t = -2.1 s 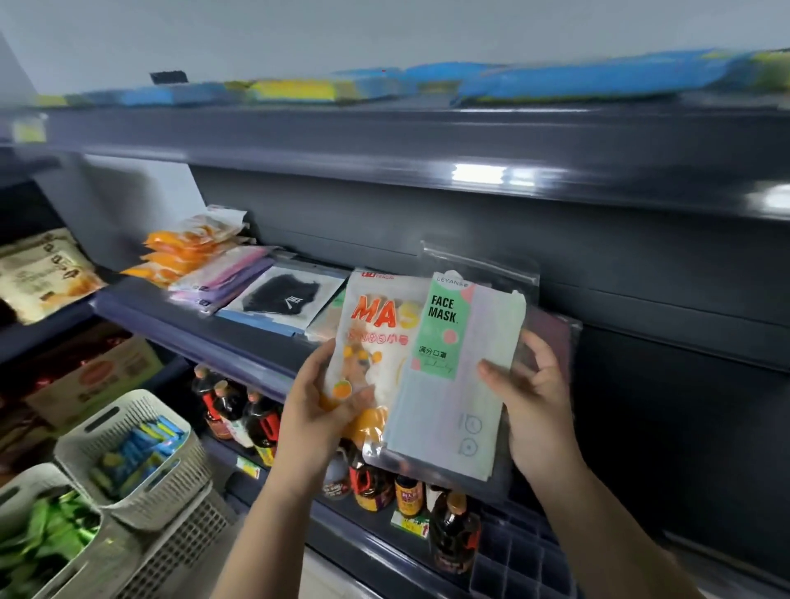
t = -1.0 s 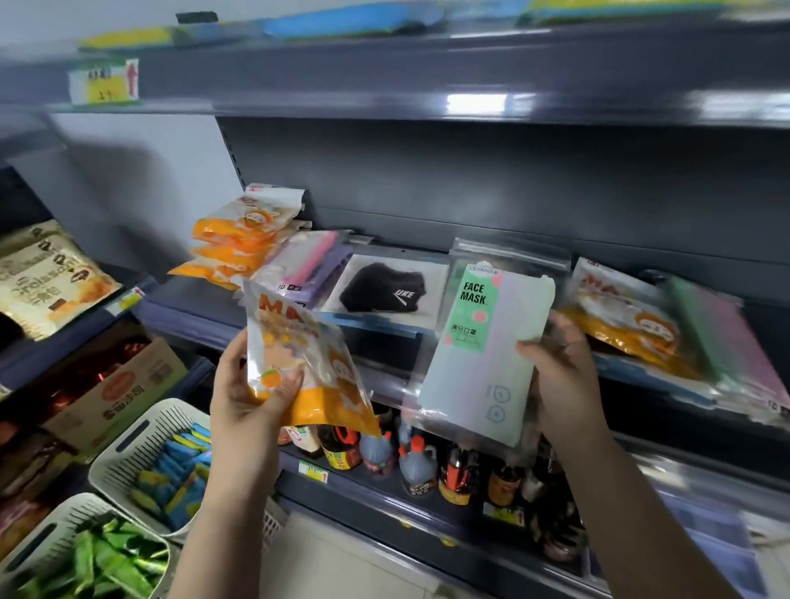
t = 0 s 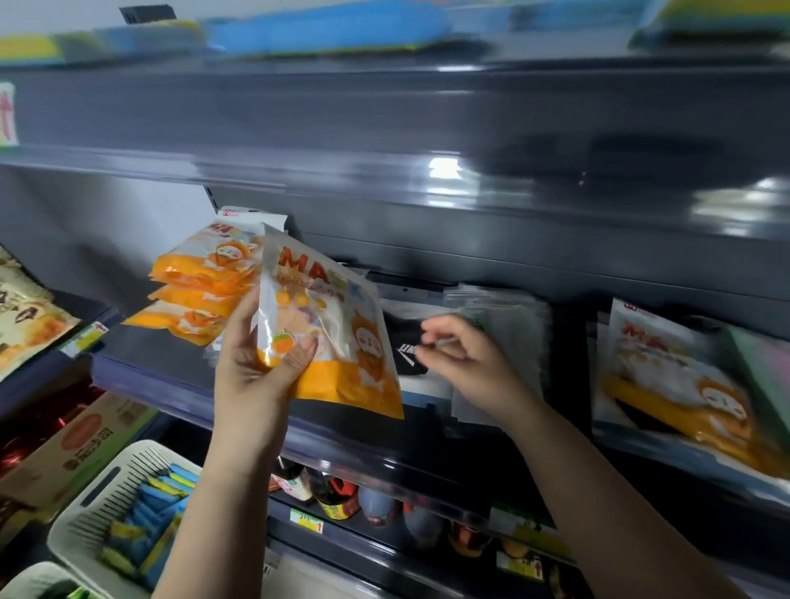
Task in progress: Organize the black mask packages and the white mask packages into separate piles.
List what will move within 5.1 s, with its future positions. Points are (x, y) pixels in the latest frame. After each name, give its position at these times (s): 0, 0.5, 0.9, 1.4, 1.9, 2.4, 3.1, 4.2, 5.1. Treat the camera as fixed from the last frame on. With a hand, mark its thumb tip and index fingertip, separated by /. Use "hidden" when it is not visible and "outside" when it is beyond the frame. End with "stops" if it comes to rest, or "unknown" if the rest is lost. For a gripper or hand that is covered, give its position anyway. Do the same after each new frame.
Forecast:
orange cartoon mask package: (326, 325) (227, 322) (192, 331) (201, 286) (224, 247) (233, 249) (222, 243) stops
left hand: (313, 343)/(278, 282) (151, 340)/(127, 292) (102, 350)/(80, 313) (113, 291)/(107, 275) (137, 255)/(138, 236) (131, 252)/(137, 236) (247, 342)/(272, 302) (616, 504)/(635, 436) (751, 426)/(723, 370)
right hand: (410, 349)/(415, 325) (233, 359)/(257, 333) (169, 363)/(195, 331) (177, 321)/(196, 283) (197, 273)/(222, 244) (206, 262)/(240, 248) (266, 361)/(300, 323) (674, 589)/(724, 512) outside

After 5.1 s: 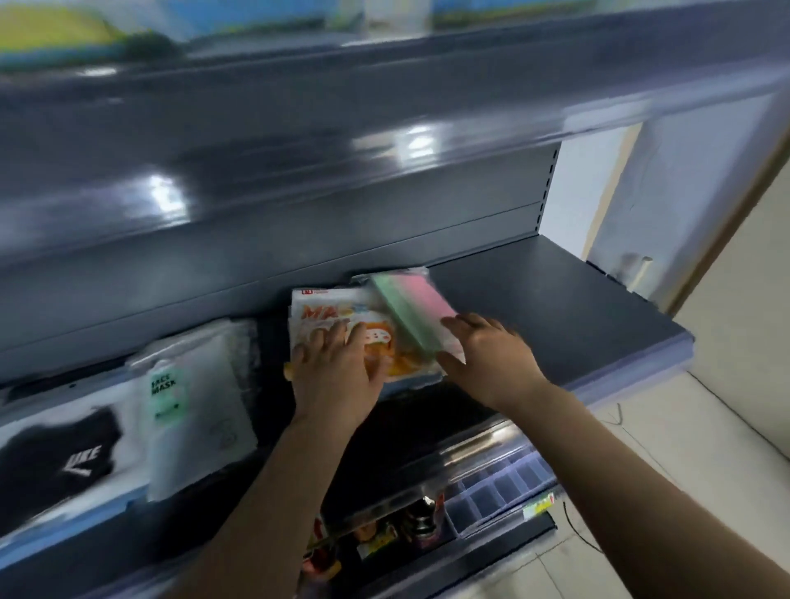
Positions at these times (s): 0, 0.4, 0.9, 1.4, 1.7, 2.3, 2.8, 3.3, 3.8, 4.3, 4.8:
orange cartoon mask package: (339, 324) (339, 324) (344, 341) (339, 351) (348, 345) (347, 351) (261, 412) outside outside outside outside
pink and green mask pack: (417, 311) (417, 311) (428, 308) (416, 314) (416, 309) (452, 316) (410, 340) (159, 563) outside outside outside
left hand: (383, 347)/(361, 314) (391, 353)/(358, 325) (378, 361)/(306, 353) (375, 360)/(294, 364) (388, 368)/(293, 346) (339, 400)/(301, 373) (237, 501)/(180, 475) outside unknown
right hand: (434, 349)/(437, 311) (454, 340)/(459, 330) (432, 339)/(448, 307) (418, 335)/(439, 295) (423, 331)/(429, 317) (469, 334)/(468, 289) (436, 359)/(427, 295) (209, 584)/(220, 439) outside outside outside

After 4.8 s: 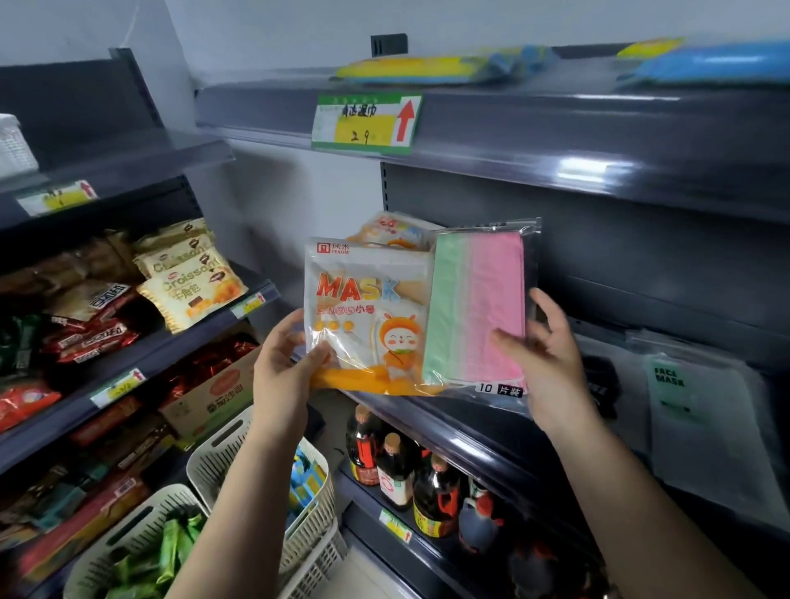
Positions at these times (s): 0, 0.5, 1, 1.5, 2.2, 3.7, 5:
orange cartoon mask package: (368, 317) (367, 265) (398, 236) (421, 246) (408, 240) hidden hidden
pink and green mask pack: (479, 311) (464, 278) (471, 265) (477, 294) (460, 312) (478, 308) (478, 308)
left hand: (326, 342)/(313, 310) (313, 274)/(305, 250) (333, 226)/(330, 205) (364, 223)/(356, 205) (369, 252)/(382, 231) outside outside
right hand: (491, 340)/(526, 290) (463, 293)/(503, 256) (445, 269)/(513, 259) (461, 307)/(515, 286) (466, 317)/(500, 301) outside outside

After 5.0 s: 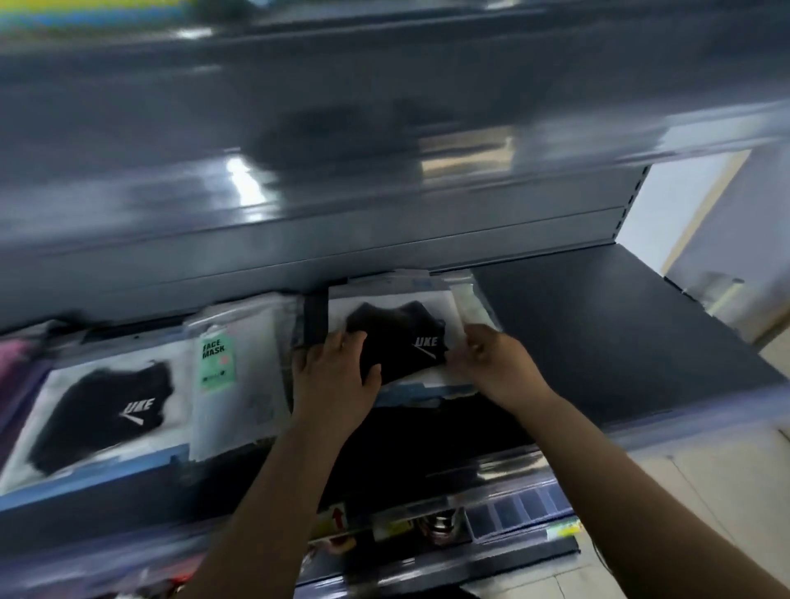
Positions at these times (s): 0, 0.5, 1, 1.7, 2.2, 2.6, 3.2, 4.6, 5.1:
black mask package: (395, 340) (452, 326) (500, 312) (506, 319) (478, 331) (400, 344) (188, 443) (167, 403) (100, 418)
white face mask pack with blue lettering: hidden (372, 318) (390, 336) (387, 335) (341, 385) (242, 427) outside outside (127, 357)
left hand: (376, 358)/(358, 324) (409, 358)/(386, 329) (397, 357)/(344, 334) (371, 375)/(330, 353) (321, 443)/(285, 427) (214, 496)/(163, 476) outside outside (88, 416)/(85, 371)
right hand: (447, 353)/(459, 344) (508, 328)/(520, 314) (558, 316)/(570, 305) (576, 331)/(591, 315) (566, 346)/(565, 309) (485, 363)/(487, 316) (225, 487)/(245, 423) (112, 389)/(134, 360) (153, 394)/(207, 340)

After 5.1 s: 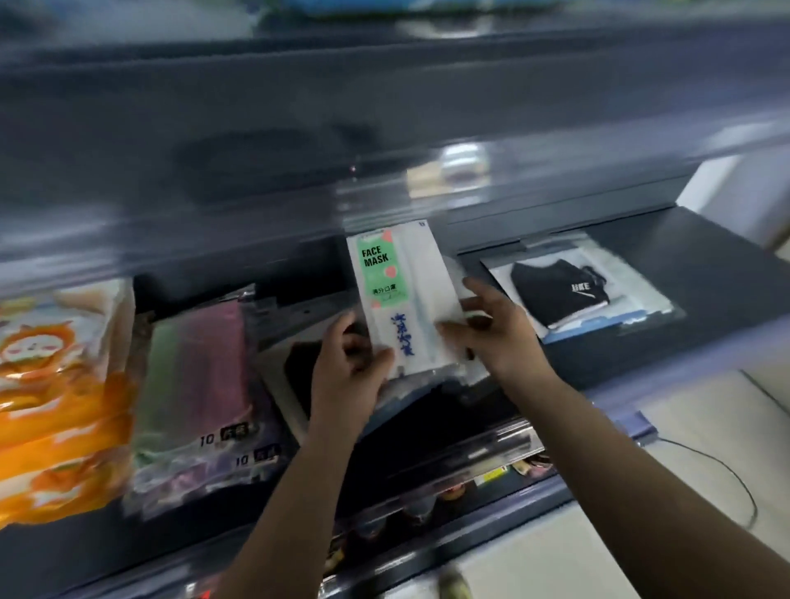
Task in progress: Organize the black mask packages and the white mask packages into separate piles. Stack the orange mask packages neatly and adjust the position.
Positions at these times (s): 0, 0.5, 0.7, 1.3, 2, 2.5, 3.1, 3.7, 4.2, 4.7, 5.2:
white face mask pack with blue lettering: (402, 298) (450, 315) (458, 316) (533, 298) (533, 298) (533, 298) (533, 298) (533, 298) (533, 298) hidden hidden
black mask package: (562, 290) (562, 290) (562, 290) (562, 290) (562, 290) (553, 286) (578, 281) (599, 270) (575, 350) (479, 442) (360, 499)
pale face mask pack with green label: (636, 282) (636, 282) (636, 282) (636, 282) (636, 282) (625, 272) (653, 269) (718, 244) (697, 273) (608, 333) (526, 372)
left hand: (387, 349)/(361, 314) (437, 355)/(405, 341) (448, 334)/(411, 308) (613, 320)/(579, 286) (585, 295)/(545, 271) (581, 304)/(514, 271) (583, 293)/(549, 282) (621, 310)/(624, 297) (632, 401)/(619, 396) (549, 528)/(508, 533) outside
right hand: (437, 327)/(458, 282) (488, 333)/(498, 313) (494, 330)/(501, 301) (658, 317)/(646, 283) (640, 289)/(638, 274) (630, 286)/(625, 259) (665, 278)/(656, 260) (739, 261)/(760, 235) (733, 283)/(732, 256) (655, 339)/(648, 304) (579, 385)/(577, 345)

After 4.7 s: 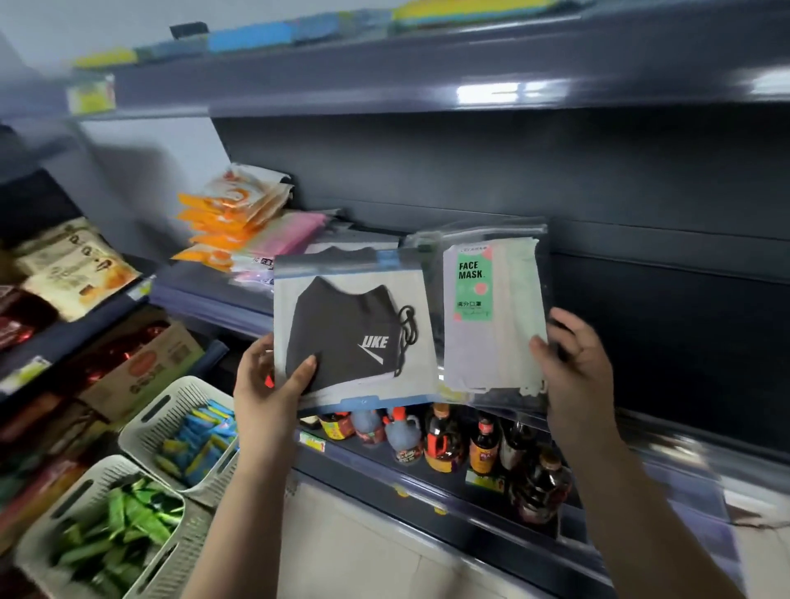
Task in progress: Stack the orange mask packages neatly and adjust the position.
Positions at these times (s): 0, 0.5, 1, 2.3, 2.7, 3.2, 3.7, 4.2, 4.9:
black mask package: (353, 331) (281, 317) (312, 274) (346, 276) (339, 277) stops
pale face mask pack with green label: (494, 316) (403, 305) (403, 261) (416, 262) (423, 266) (426, 266) (478, 276) (513, 287) (539, 248)
left hand: (313, 358)/(287, 337) (228, 335)/(207, 319) (263, 279)/(246, 267) (380, 278)/(385, 261) (407, 286)/(413, 266) (402, 298)/(405, 283) (466, 278)/(449, 267) (495, 303)/(478, 275) (527, 274)/(492, 208)
right hand: (530, 340)/(548, 310) (427, 329)/(445, 303) (421, 279)/(439, 255) (458, 278)/(484, 262) (460, 291)/(494, 280) (445, 276)/(448, 287) (506, 292)/(508, 285) (519, 310)/(543, 285) (540, 291)/(607, 226)

